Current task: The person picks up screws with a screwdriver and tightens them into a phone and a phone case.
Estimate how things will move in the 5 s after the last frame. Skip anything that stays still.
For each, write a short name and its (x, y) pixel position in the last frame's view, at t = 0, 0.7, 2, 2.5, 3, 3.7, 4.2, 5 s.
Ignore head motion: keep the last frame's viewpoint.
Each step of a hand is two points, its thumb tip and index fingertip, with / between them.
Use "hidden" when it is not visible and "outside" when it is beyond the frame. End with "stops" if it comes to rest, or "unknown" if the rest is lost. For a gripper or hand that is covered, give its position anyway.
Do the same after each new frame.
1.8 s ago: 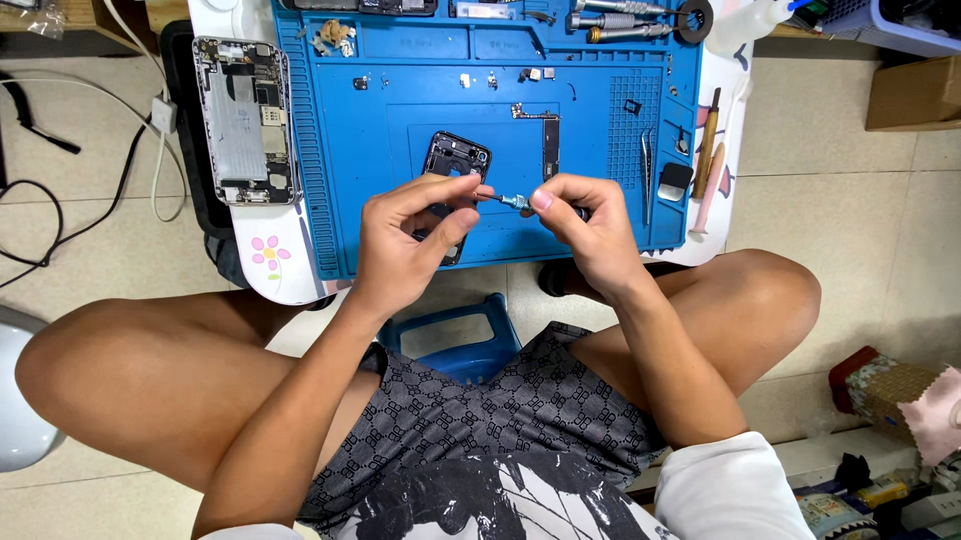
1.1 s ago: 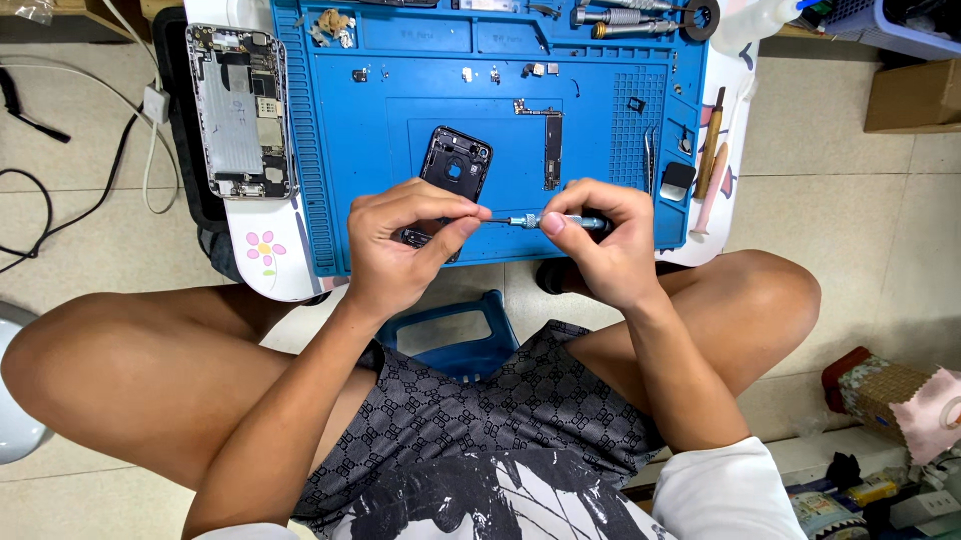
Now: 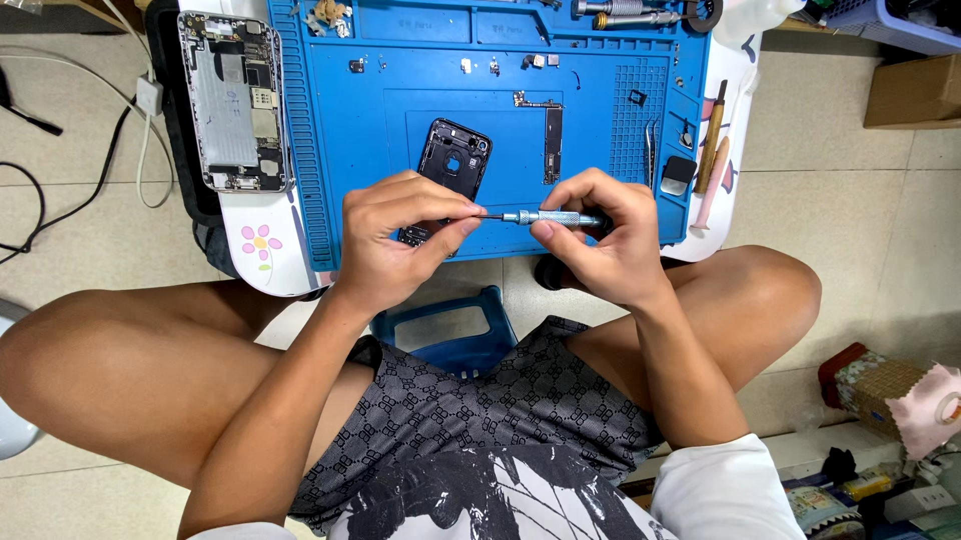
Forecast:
light blue precision screwdriver: (545, 218) (564, 181) (549, 202) (535, 221) (519, 227) stops
black phone back housing: (447, 179) (447, 179) (473, 202) stops
left hand: (479, 212)/(482, 216) (434, 175)/(413, 164) (439, 188)/(439, 157) (446, 192)/(453, 167) (441, 201)/(446, 167) stops
right hand: (538, 220)/(544, 209) (557, 180)/(561, 169) (559, 215)/(562, 189) (544, 232)/(542, 210) (528, 234)/(519, 218) stops

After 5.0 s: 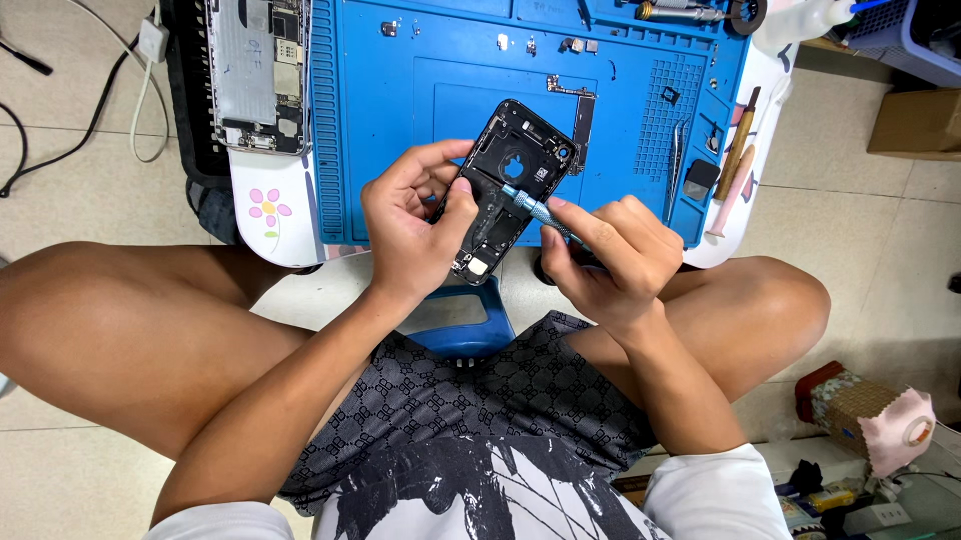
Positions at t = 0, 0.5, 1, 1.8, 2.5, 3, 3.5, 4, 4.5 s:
left hand: (461, 181)/(468, 145) (463, 183)/(470, 147) (459, 183)/(467, 147) (469, 192)/(476, 164) (475, 193)/(481, 170) (463, 173)/(472, 147) (472, 189)/(477, 160) stops
right hand: (552, 222)/(546, 206) (549, 222)/(544, 206) (547, 221)/(543, 200) (557, 210)/(541, 225) (547, 209)/(557, 218) (527, 219)/(529, 216) (544, 198)/(554, 217) (539, 206)/(550, 217) (549, 198)/(554, 222)

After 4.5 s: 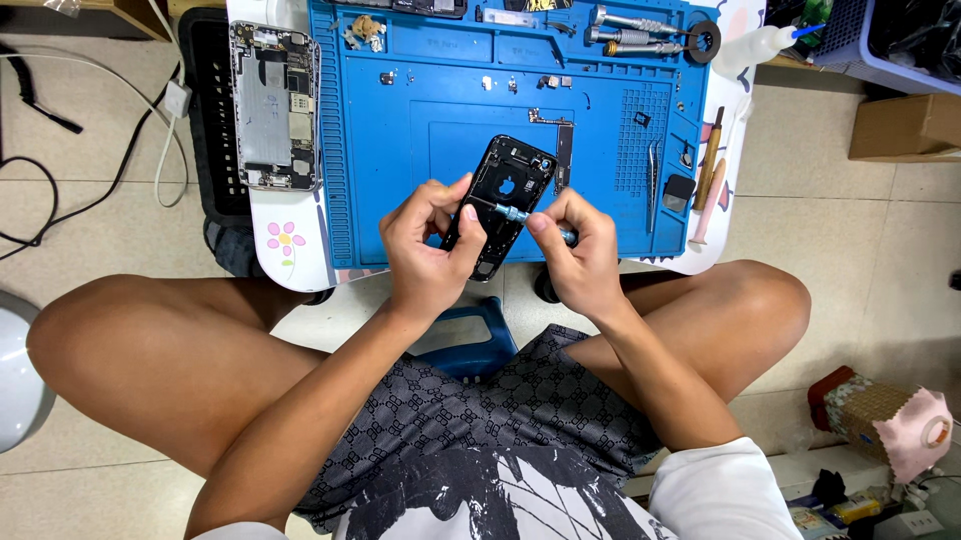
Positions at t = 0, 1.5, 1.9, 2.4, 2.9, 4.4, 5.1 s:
light blue precision screwdriver: (529, 219) (524, 223) (531, 226) (535, 225) (575, 175) (543, 230) (537, 236)
black phone back housing: (497, 206) (498, 208) (506, 211) (505, 207) (475, 201) (486, 256) (476, 268)
left hand: (468, 208)/(471, 181) (466, 210)/(464, 177) (475, 209)/(476, 185) (471, 202)/(470, 173) (440, 185)/(441, 162) (494, 210)/(505, 210) (489, 213)/(492, 224)
right hand: (534, 213)/(541, 235) (529, 219)/(537, 266) (533, 217)/(536, 258) (543, 210)/(537, 267) (565, 199)/(551, 185) (510, 234)/(519, 243) (508, 241)/(513, 252)

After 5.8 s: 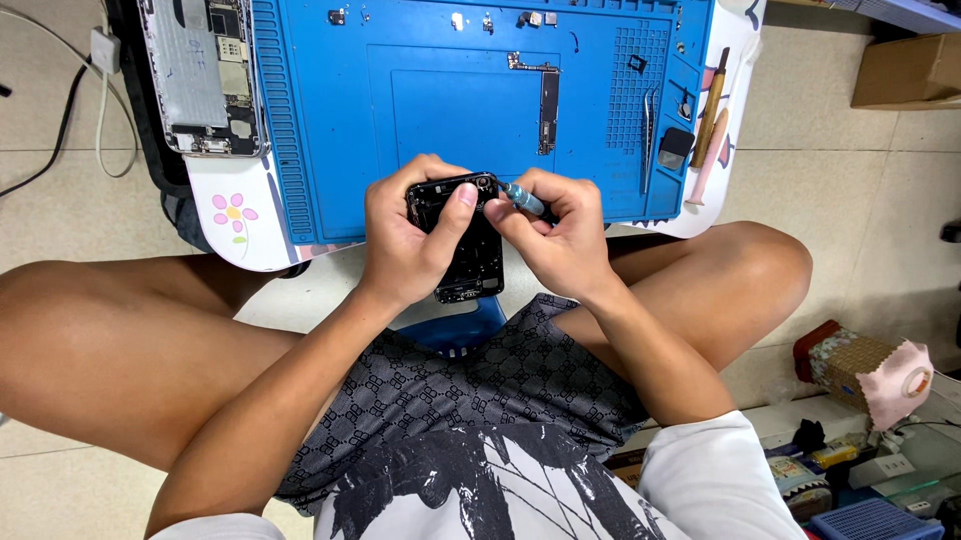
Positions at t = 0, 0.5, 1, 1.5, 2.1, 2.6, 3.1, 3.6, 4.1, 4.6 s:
black phone back housing: (459, 235) (468, 242) (469, 237) (462, 238) (465, 245) (466, 249) (460, 247) (455, 256) (465, 253) (462, 249)
left hand: (470, 181)/(478, 188) (479, 185)/(489, 203) (477, 204)/(479, 189) (470, 198)/(468, 194) (476, 206)/(476, 200) (479, 210)/(476, 205) (473, 205)/(471, 200) (464, 196)/(460, 194) (476, 207)/(476, 201) (478, 211)/(475, 206)
right hand: (493, 205)/(503, 222) (494, 204)/(503, 192) (495, 203)/(500, 195) (493, 206)/(499, 199) (498, 210)/(495, 199) (501, 209)/(497, 200) (502, 207)/(489, 196) (496, 213)/(483, 196) (497, 211)/(492, 202) (498, 208)/(492, 206)

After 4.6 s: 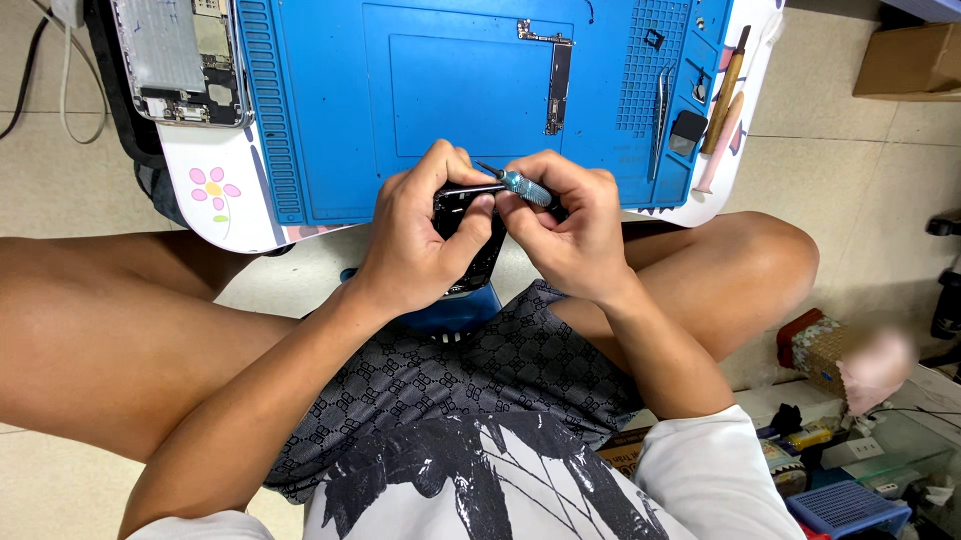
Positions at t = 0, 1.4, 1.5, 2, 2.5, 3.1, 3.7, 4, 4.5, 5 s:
light blue precision screwdriver: (527, 187) (583, 186) (588, 181) (591, 175) (580, 175) (598, 157) (564, 163) (530, 183) (508, 188) (517, 181)
black phone back housing: (467, 237) (431, 226) (432, 227) (433, 228) (439, 232) (435, 224) (438, 206) (445, 213) (456, 212) (463, 217)
left hand: (486, 198)/(484, 192) (429, 165)/(425, 158) (430, 165)/(428, 160) (434, 170)/(429, 159) (450, 177)/(442, 172) (444, 162)/(437, 161) (411, 140)/(406, 143) (430, 155)/(420, 155) (437, 155)/(429, 146) (469, 180)/(461, 141)
right hand: (506, 194)/(500, 192) (560, 192)/(577, 170) (568, 189)/(588, 169) (573, 178)/(590, 159) (559, 180)/(577, 161) (578, 161)/(597, 139) (525, 161)/(506, 152) (479, 181)/(476, 178) (492, 172)/(491, 184) (496, 176)/(526, 208)

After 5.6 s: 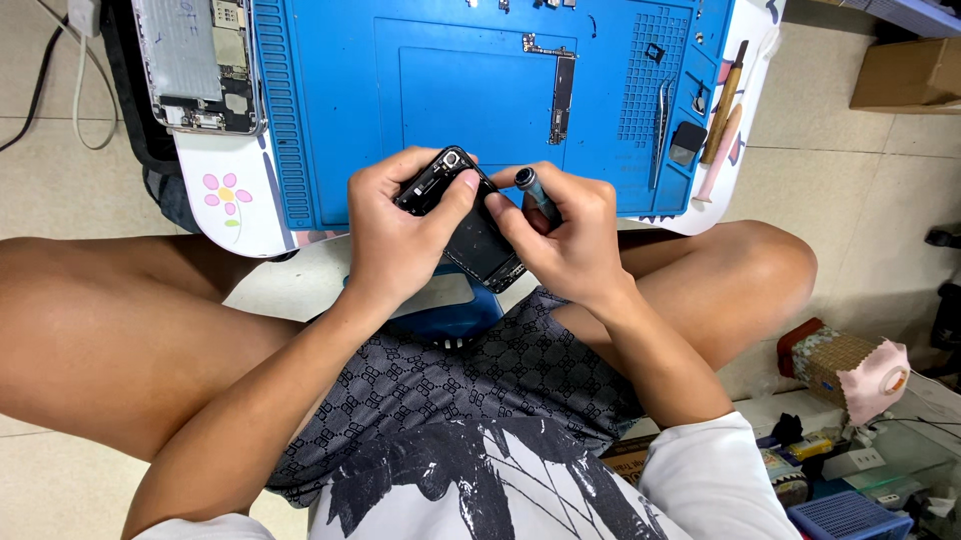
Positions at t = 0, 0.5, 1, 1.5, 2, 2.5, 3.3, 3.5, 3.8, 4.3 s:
light blue precision screwdriver: (538, 195) (539, 194) (536, 195) (536, 193) (536, 192) (528, 183) (558, 171) (607, 111) (805, 60) (759, 33)
black phone back housing: (463, 219) (463, 216) (464, 221) (466, 231) (469, 226) (473, 224) (509, 227) (500, 210) (505, 209) (504, 190)
left hand: (470, 175)/(474, 161) (475, 172)/(479, 161) (478, 182)/(475, 173) (476, 189)/(473, 180) (486, 190)/(484, 179) (486, 189)/(482, 174) (512, 259)/(504, 168) (492, 227)/(491, 147) (489, 217)/(496, 147) (498, 191)/(483, 111)
right hand: (497, 195)/(498, 198) (505, 191)/(499, 189) (503, 194)/(506, 202) (496, 198)/(501, 204) (503, 196)/(504, 205) (502, 192)/(506, 203) (512, 190)/(513, 198) (588, 118)/(559, 149) (862, 45)/(796, 43) (790, 24)/(749, 19)

